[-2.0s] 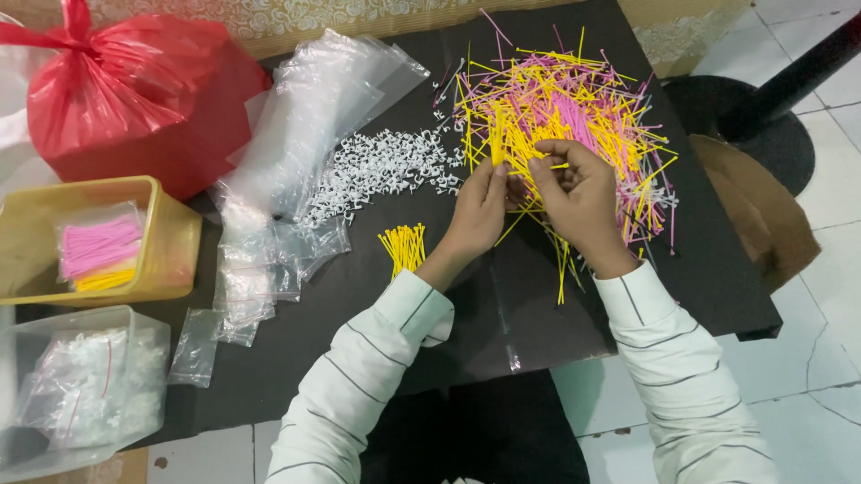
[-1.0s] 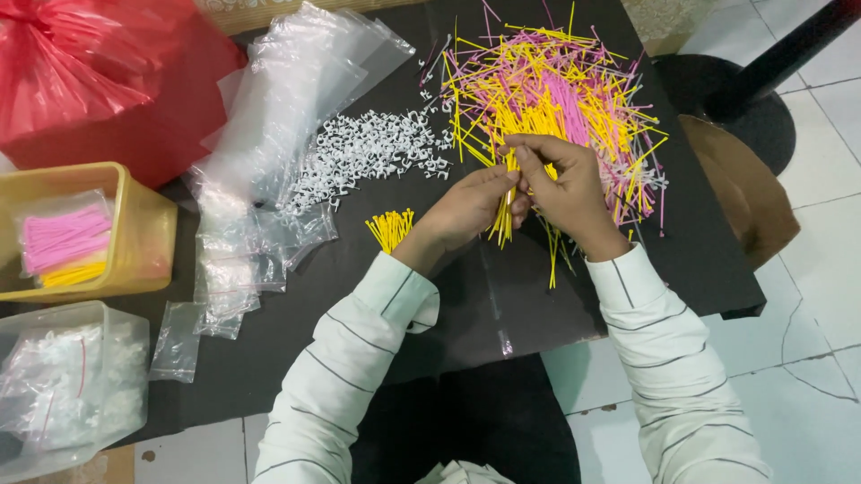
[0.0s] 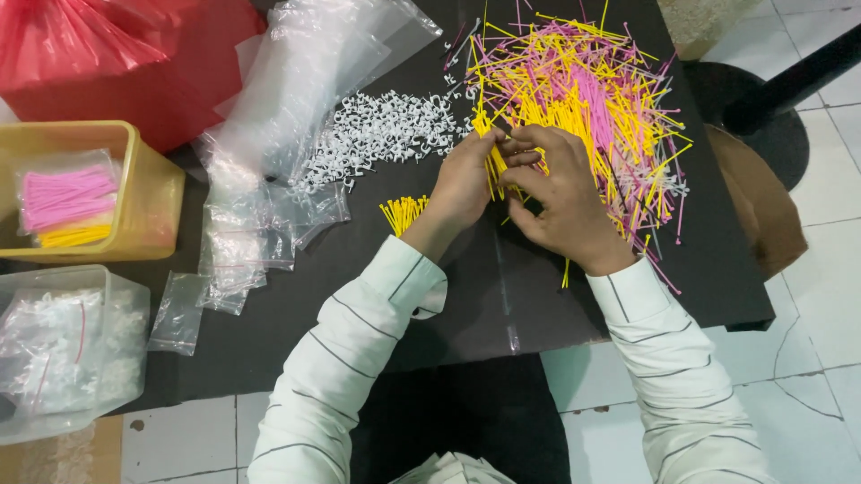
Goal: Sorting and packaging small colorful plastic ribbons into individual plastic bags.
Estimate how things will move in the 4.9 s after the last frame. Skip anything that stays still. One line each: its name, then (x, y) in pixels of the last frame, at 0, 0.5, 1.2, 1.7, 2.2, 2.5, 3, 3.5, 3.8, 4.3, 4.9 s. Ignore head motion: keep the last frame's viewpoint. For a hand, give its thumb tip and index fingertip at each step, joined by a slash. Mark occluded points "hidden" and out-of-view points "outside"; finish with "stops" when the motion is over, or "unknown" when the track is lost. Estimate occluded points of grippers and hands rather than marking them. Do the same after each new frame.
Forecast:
small bunch of yellow ribbons: (491, 159) (495, 157) (514, 182) (515, 186) (511, 175) (499, 156) (512, 162) (514, 155) (516, 158) (508, 178) hidden
bundle of yellow ribbons: (404, 215) (404, 215) (404, 215) (404, 215) (404, 215) (404, 215) (404, 215) (404, 215) (404, 215) (404, 215) (438, 229)
left hand: (493, 133)/(503, 135) (491, 134)/(502, 137) (526, 161)/(537, 170) (528, 176)/(542, 176) (525, 156)/(539, 155) (494, 133)/(510, 126) (513, 144)/(525, 146) (498, 137)/(515, 94) (501, 128)/(495, 87) (471, 141)/(471, 116) (414, 227)/(415, 216)
right hand: (507, 190)/(507, 182) (506, 180)/(506, 181) (542, 144)/(549, 127) (546, 150)/(526, 129) (570, 143)/(566, 118) (532, 161)/(507, 167) (508, 177)/(498, 194) (516, 172)/(503, 190) (515, 176)/(504, 193) (508, 193)/(506, 221) (459, 228)/(471, 242)

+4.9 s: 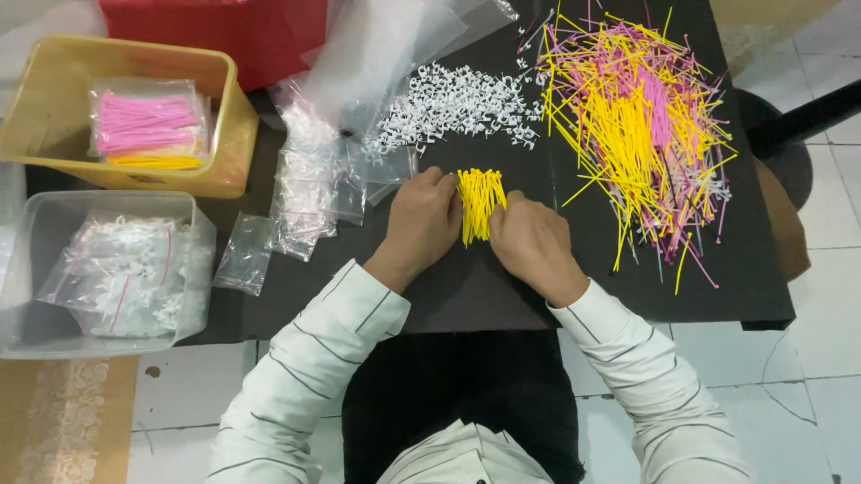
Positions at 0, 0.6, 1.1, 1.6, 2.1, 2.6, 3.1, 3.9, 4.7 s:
single yellow ribbon: (579, 192) (584, 181) (561, 200) (511, 206) (511, 206) (511, 206) (511, 206) hidden hidden
single yellow ribbon: hidden hidden hidden (593, 180) (574, 196) (514, 198) (508, 214) hidden hidden
single yellow ribbon: hidden hidden hidden hidden hidden (551, 167) (530, 171) hidden hidden
left hand: (456, 199)/(458, 188) (454, 206)/(454, 188) (454, 209)/(459, 190) (452, 209)/(460, 191) (454, 212)/(462, 192) (456, 214)/(463, 194) (449, 209)/(453, 193) (451, 212)/(451, 194) (352, 126)/(330, 96)
right hand: (503, 204)/(510, 221) (531, 207)/(543, 187) (515, 260)/(536, 230) (563, 218)/(577, 194) (537, 228)/(556, 204) (496, 263)/(516, 231) (539, 197)/(539, 181) (491, 230)/(495, 205) (500, 248)/(498, 227)

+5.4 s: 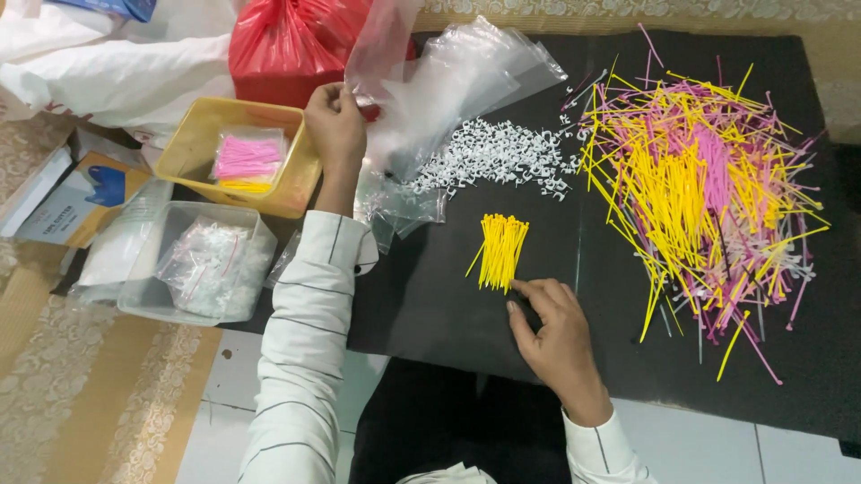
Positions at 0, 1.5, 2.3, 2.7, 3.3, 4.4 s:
clear plastic bag: (381, 47) (484, 149) (495, 155) (484, 153) (481, 144) (466, 151)
left hand: (345, 89)/(350, 91) (477, 169)/(490, 152) (487, 187)/(487, 188) (485, 187)/(488, 187) (482, 182)/(483, 182) (478, 191)/(479, 189)
right hand: (513, 305)/(512, 280) (510, 188)/(505, 166) (517, 186)/(519, 185) (509, 202)/(503, 192) (470, 239)/(523, 251) (500, 254)/(509, 258)

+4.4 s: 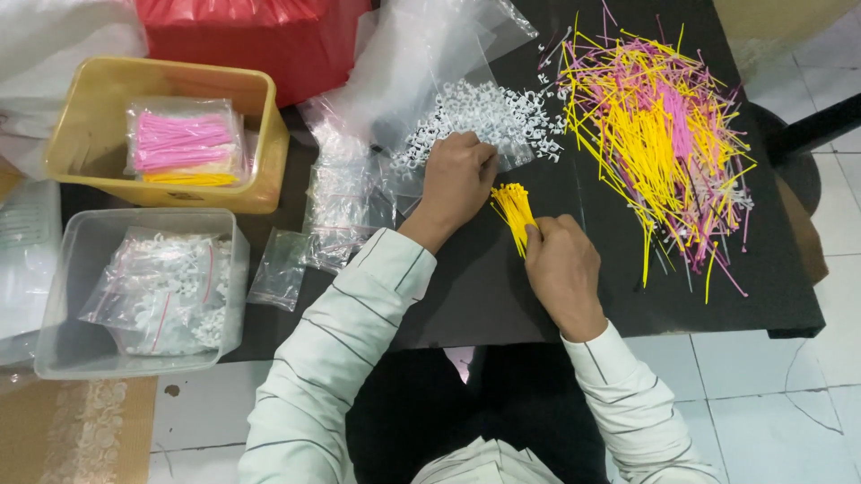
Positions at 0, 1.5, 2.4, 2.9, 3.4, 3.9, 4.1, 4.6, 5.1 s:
bundle of yellow ribbons: (517, 215) (520, 219) (519, 217) (517, 212) (516, 192) (520, 218) (522, 220) (518, 212) (507, 170)
left hand: (492, 161)/(493, 159) (500, 140)/(501, 138) (496, 150)/(499, 148) stops
right hand: (533, 227)/(537, 229) (517, 188)/(539, 174) (510, 233)/(543, 218) (535, 226)/(539, 227) (536, 190)/(538, 196) (524, 187)/(538, 178) (515, 239)/(552, 219) (541, 232)/(542, 235) (527, 181)/(532, 186)

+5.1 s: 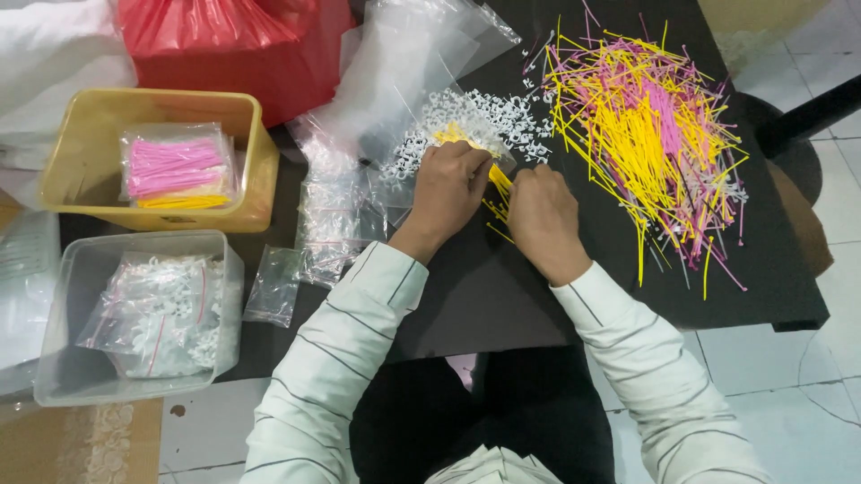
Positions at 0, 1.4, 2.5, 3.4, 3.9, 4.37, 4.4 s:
right hand: (516, 188)/(522, 192) (544, 208)/(546, 211) (498, 229)/(491, 221) (506, 207)/(505, 205) (520, 186)/(517, 175) (505, 222)/(504, 216) (505, 220)/(505, 217)

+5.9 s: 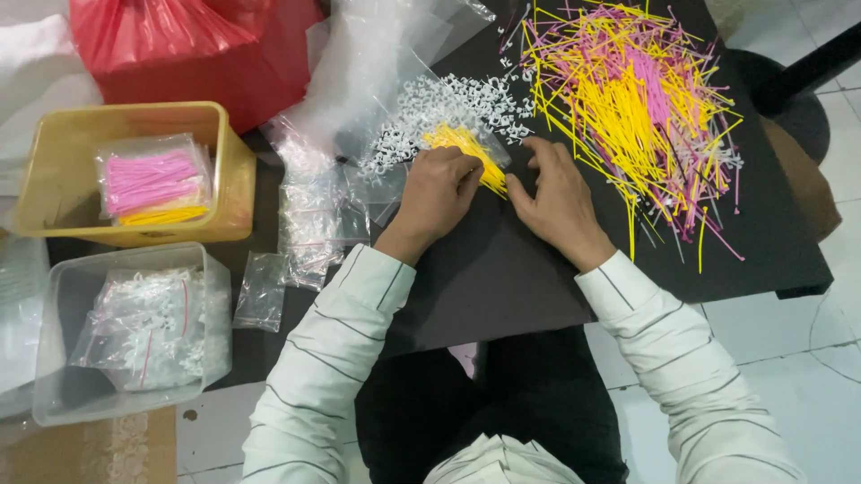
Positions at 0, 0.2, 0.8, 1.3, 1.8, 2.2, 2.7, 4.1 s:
bundle of yellow ribbons: (471, 156) (477, 161) (502, 152) (525, 203) (519, 202) (514, 204) (523, 175) (490, 200)
clear plastic bag: (449, 132) (454, 133) (506, 146) (522, 206) (508, 203) (513, 209) (524, 169) (492, 245)
left hand: (476, 173)/(478, 167) (476, 174)/(478, 167) (487, 144)/(490, 144) (500, 227)/(505, 214) (533, 248)/(518, 195) (504, 299)/(502, 259) (505, 169)/(506, 165) (496, 236)/(508, 212)
right hand: (511, 179)/(526, 143) (507, 163)/(501, 153) (546, 141)/(538, 139) (586, 255)/(580, 246) (542, 253)/(542, 245) (549, 272)/(547, 239) (548, 184)/(542, 181) (539, 313)/(539, 296)

